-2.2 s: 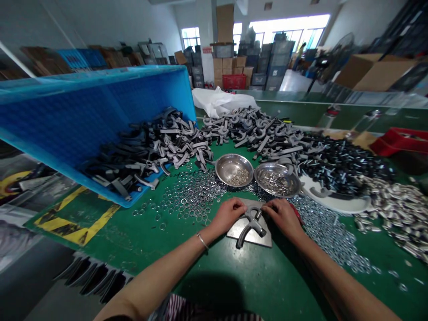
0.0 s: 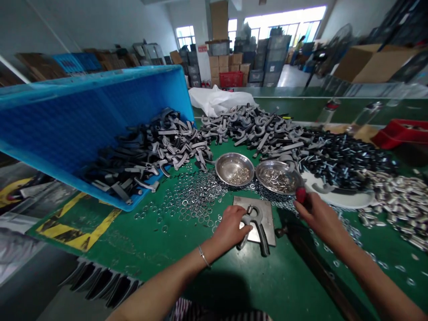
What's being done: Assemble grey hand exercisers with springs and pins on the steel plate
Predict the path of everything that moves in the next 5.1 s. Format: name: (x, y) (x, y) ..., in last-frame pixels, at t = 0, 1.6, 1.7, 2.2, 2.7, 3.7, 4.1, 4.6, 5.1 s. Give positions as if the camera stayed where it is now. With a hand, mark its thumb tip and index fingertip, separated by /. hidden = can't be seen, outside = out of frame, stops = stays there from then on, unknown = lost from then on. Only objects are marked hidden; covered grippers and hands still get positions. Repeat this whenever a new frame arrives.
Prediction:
wooden-handled claw hammer: (318, 266) (318, 266) (318, 266) (318, 266) hidden hidden hidden (308, 255) (312, 259)
small red-handled tool: (301, 195) hidden hidden hidden (299, 222) stops
right hand: (291, 204)/(295, 205) (260, 184)/(261, 185) (245, 179)/(246, 180) (242, 171)/(241, 172) (258, 216)/(259, 221) (265, 230)/(250, 219) (273, 233)/(259, 220) (317, 277)/(310, 260) (314, 273)/(310, 252)

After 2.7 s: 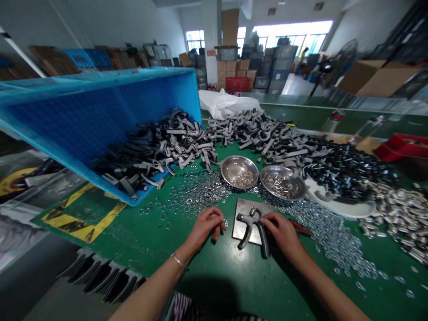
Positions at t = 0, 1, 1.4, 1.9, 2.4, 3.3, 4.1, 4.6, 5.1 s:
wooden-handled claw hammer: hidden hidden hidden (309, 260) (314, 265) (320, 273) (310, 260) (318, 259) (280, 233)
left hand: (224, 215)/(223, 219) (246, 217)/(244, 218) (258, 217)/(254, 217) (256, 220)/(253, 220) (257, 213)/(254, 214) (258, 219)/(256, 220) (246, 229)/(258, 220) (243, 221)/(255, 218) (240, 181)/(242, 181)
right hand: (262, 218)/(263, 223) (268, 233)/(253, 221) (276, 236)/(263, 223) (318, 283)/(311, 265) (315, 278)/(311, 257) (271, 256)/(265, 244) (311, 273)/(309, 260) (319, 267)/(316, 264) (289, 246)/(288, 247)

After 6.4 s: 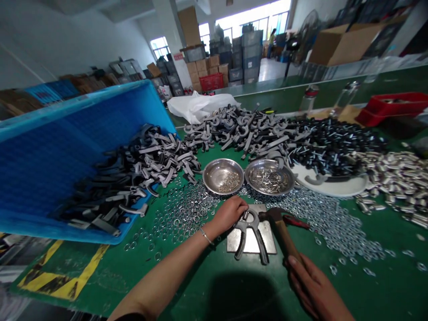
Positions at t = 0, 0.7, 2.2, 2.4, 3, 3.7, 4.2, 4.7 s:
wooden-handled claw hammer: (289, 246) (291, 247) hidden (297, 275) (294, 265) stops
grey hand exerciser: (249, 228) (250, 229) (170, 251) (155, 254) stops
silver spring cap: hidden hidden hidden hidden hidden (254, 256) (251, 268) (257, 250)
left hand: (247, 206)/(247, 208) (249, 212)/(248, 211) (174, 238)/(179, 232) (209, 217)/(209, 217) (214, 219)/(217, 221) (244, 254)/(243, 248) (245, 273)/(245, 264) (145, 221)/(156, 212)

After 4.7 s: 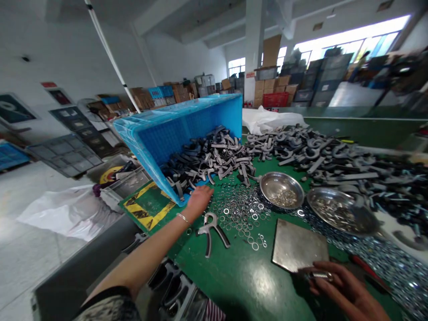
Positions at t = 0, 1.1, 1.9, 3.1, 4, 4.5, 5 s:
grey T-shaped exerciser handle: hidden outside (281, 251) hidden hidden hidden (293, 275)
silver spring cap: (320, 276) (311, 285) (276, 238) hidden hidden hidden (287, 251)
left hand: (210, 199)/(217, 196) outside/(331, 320) (286, 241)/(291, 246) unknown
right hand: (318, 279)/(310, 268) (312, 283)/(307, 288) (300, 255)/(290, 252) (381, 196)/(384, 194) (339, 303)/(341, 292) unknown

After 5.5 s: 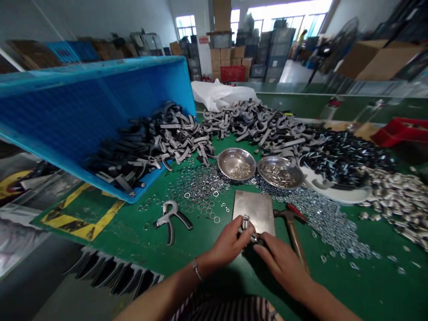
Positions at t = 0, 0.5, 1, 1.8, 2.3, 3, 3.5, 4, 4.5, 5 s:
wooden-handled claw hammer: (296, 244) (296, 244) (296, 244) (296, 244) (296, 244) (291, 242) (296, 248) (293, 247) (294, 252) (296, 225)
grey T-shaped exerciser handle: (247, 235) (258, 251) (252, 236) (258, 240) (256, 218) (249, 208) stops
silver spring cap: (245, 222) (254, 245) (247, 222) (252, 234) (262, 207) stops
left hand: (252, 230)/(252, 233) (261, 243)/(260, 245) (253, 228)/(257, 226) (260, 230)/(262, 233) (265, 214)/(263, 212) (276, 177)/(277, 179) (273, 179)/(275, 180) (253, 198)/(249, 201) (257, 199)/(250, 201) (258, 223)/(253, 189)
right hand: (257, 243)/(253, 255) (263, 244)/(257, 268) (260, 244)/(258, 255) (266, 235)/(258, 251) (267, 233)/(262, 244) (295, 248)/(292, 238) (298, 236)/(291, 237) (295, 233)/(288, 234) (296, 233)/(289, 240) (292, 222)/(288, 227)

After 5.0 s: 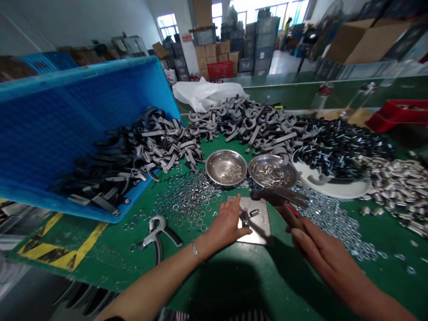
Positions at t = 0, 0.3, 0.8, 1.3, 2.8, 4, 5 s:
grey T-shaped exerciser handle: (243, 217) (243, 217) (238, 219) (242, 218) (244, 253) (243, 213) (248, 220)
silver spring cap: (254, 213) (256, 217) (255, 220) (260, 220) (265, 252) (257, 213) (257, 212)
grey hooked exerciser handle: hidden hidden hidden (247, 139) (256, 269) (250, 224) (249, 226)
left hand: (252, 233)/(244, 196) (253, 238)/(242, 198) (242, 150)/(243, 148) (245, 141)/(245, 138) (251, 266)/(248, 254) (266, 176)/(265, 177) (246, 202)/(245, 203)
right hand: (286, 234)/(284, 237) (285, 223)/(282, 228) (254, 220)/(253, 219) (261, 218)/(258, 212) (258, 272)/(253, 270) (272, 174)/(268, 174) (263, 206)/(265, 210)

